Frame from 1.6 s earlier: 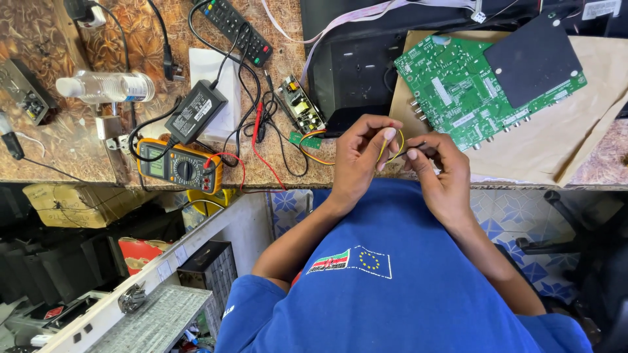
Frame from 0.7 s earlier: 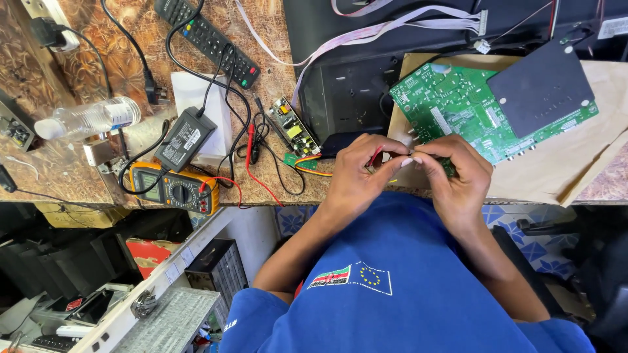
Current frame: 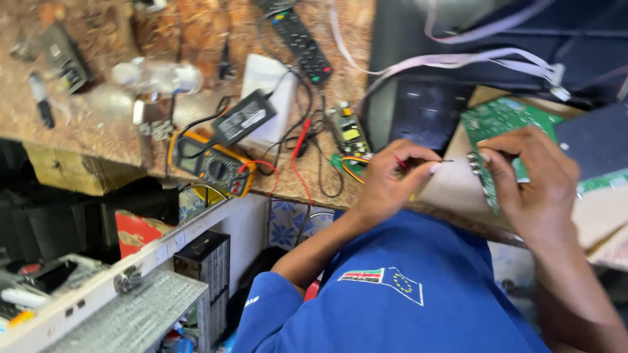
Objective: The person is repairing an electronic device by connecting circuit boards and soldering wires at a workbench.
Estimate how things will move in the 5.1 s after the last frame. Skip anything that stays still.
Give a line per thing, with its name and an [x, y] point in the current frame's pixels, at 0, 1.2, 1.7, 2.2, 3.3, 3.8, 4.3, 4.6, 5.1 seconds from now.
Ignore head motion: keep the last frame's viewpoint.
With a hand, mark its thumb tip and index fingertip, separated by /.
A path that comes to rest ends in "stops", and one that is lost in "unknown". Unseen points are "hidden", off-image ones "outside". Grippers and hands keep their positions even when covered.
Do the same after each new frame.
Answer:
red, yellow and black wire bundle: [404, 167] hidden hidden [406, 163] [428, 144] [429, 141] [427, 141] [426, 142] [438, 189]
soldering iron with black cord: [39, 94] hidden outside outside [594, 164] [568, 179] [563, 177] [574, 172] [545, 184]
left hand: [437, 165]/[438, 161] [436, 172]/[440, 154] [412, 180]/[418, 175] [443, 154]/[445, 151] [455, 135]/[451, 136] [456, 132]/[453, 134] [451, 132]/[453, 130] [450, 132]/[455, 128] [479, 171]/[483, 164]

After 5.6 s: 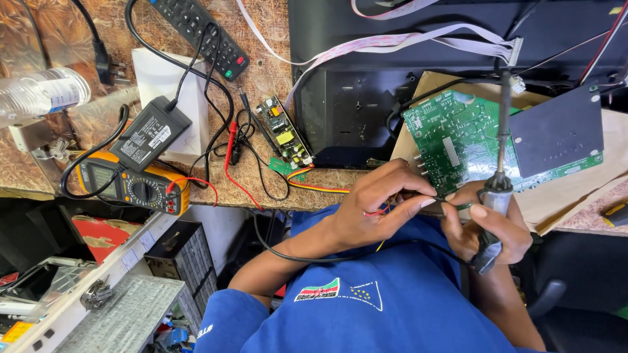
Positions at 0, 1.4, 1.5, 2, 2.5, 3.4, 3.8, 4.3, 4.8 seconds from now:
red, yellow and black wire bundle: [388, 206] [360, 155] [359, 154] [359, 150] [362, 148] [363, 148] [363, 149] [361, 150] [356, 152]
soldering iron with black cord: [498, 191] [551, 178] [558, 172] [545, 171] [520, 174] [509, 174] [515, 172] stops
left hand: [427, 201]/[432, 194] [385, 141]/[385, 141] [385, 140]/[386, 140] [387, 136]/[388, 134] [390, 135]/[392, 134] [389, 135]/[392, 133] [390, 135]/[391, 133] [389, 130]/[387, 135] [385, 136]/[385, 134]
right hand: [470, 208]/[454, 200] [548, 210]/[574, 191] [550, 203]/[578, 186] [582, 205]/[553, 179] [551, 192]/[555, 177] [531, 187]/[537, 173] [539, 187]/[543, 173] stops

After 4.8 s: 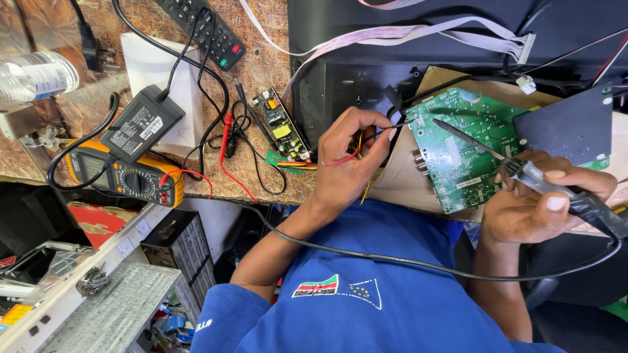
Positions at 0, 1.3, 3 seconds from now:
soldering iron with black cord: [526, 174] [512, 191] [543, 320]
left hand: [389, 132]/[389, 131] [393, 136]/[399, 131] [335, 221]/[328, 221]
right hand: [552, 192]/[555, 177] [523, 211]/[530, 188] [550, 290]/[559, 298]

